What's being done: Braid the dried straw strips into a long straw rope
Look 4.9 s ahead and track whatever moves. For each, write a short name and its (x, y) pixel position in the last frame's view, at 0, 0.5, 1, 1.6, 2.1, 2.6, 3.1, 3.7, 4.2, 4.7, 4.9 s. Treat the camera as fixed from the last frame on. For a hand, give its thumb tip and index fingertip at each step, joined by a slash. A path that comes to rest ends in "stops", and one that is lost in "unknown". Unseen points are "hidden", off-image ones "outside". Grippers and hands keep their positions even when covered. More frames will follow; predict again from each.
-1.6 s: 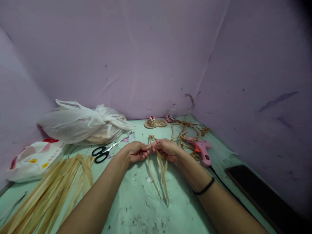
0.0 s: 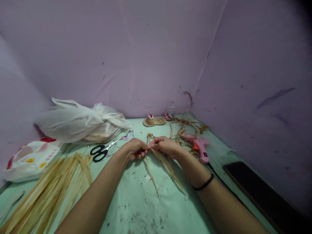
left hand: (153, 148)/(148, 150) (150, 150)/(147, 150) (150, 151)/(148, 151) (149, 151)/(148, 152) (149, 150)/(145, 149) (149, 151)/(147, 152) (146, 152)/(146, 153) (145, 153)/(143, 154) (149, 150)/(146, 154) (148, 150)/(149, 151) (147, 147)/(149, 149)
right hand: (151, 148)/(152, 147) (151, 148)/(153, 148) (152, 148)/(153, 148) (153, 151)/(155, 153) (150, 145)/(152, 149) (150, 150)/(152, 151) (150, 150)/(151, 151) (150, 152)/(150, 153) (150, 150)/(150, 150) stops

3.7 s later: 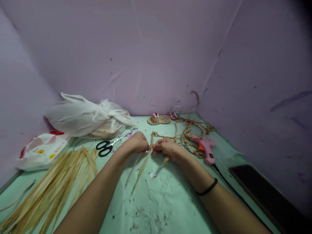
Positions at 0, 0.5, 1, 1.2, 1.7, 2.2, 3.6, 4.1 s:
left hand: (150, 150)/(148, 151) (154, 148)/(152, 151) (152, 147)/(154, 149) (152, 144)/(154, 147) (153, 145)/(154, 147) (154, 148)/(151, 150) stops
right hand: (155, 149)/(155, 151) (155, 147)/(155, 148) (156, 150)/(155, 149) (155, 147)/(156, 147) (154, 147)/(157, 147) (156, 149)/(155, 150) (161, 145)/(162, 147) (158, 147)/(162, 146)

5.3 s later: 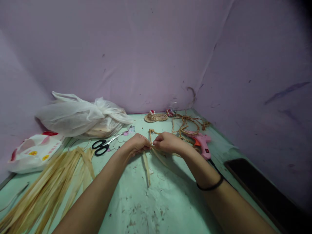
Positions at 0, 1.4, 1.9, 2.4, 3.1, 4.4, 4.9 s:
right hand: (157, 145)/(158, 149) (148, 151)/(148, 152) (150, 147)/(151, 147) (151, 147)/(157, 145) (151, 147)/(152, 149) (152, 135)/(152, 138) (78, 154)/(84, 153)

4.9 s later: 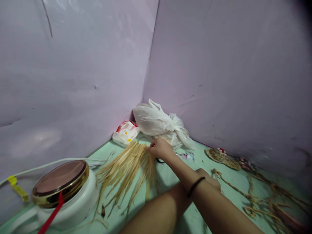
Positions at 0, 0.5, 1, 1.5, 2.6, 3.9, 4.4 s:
braided straw rope: (219, 183) (218, 188) (225, 178) stops
single dried straw strip: (153, 169) (191, 160) (254, 223) (259, 229) hidden outside outside
right hand: (150, 149)/(151, 150) (185, 143)/(187, 145) (244, 197)/(230, 187) (237, 201)/(223, 191) (229, 192)/(230, 199) (234, 201)/(225, 202) (226, 197)/(228, 194)

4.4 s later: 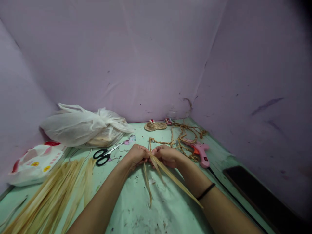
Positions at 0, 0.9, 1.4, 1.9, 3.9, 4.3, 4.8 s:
single dried straw strip: (176, 182) (177, 181) (159, 197) (161, 200) (136, 194) (127, 186) (161, 197)
left hand: (149, 157)/(151, 157) (148, 159)/(149, 161) (150, 160)/(148, 162) (156, 159)/(155, 161) (148, 161)/(148, 163) (148, 163)/(148, 166) (153, 162)/(151, 165)
right hand: (153, 159)/(152, 156) (155, 159)/(153, 158) (153, 157)/(153, 158) (155, 158)/(154, 156) (153, 160)/(153, 162) (153, 162)/(152, 164) (154, 160)/(154, 161)

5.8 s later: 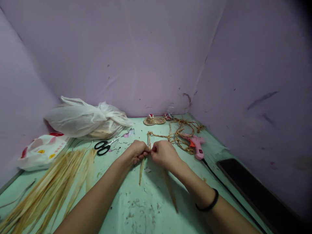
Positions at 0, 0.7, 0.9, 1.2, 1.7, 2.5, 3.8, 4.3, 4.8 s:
single dried straw strip: (169, 186) (169, 182) (171, 177) (170, 179) (172, 181) stops

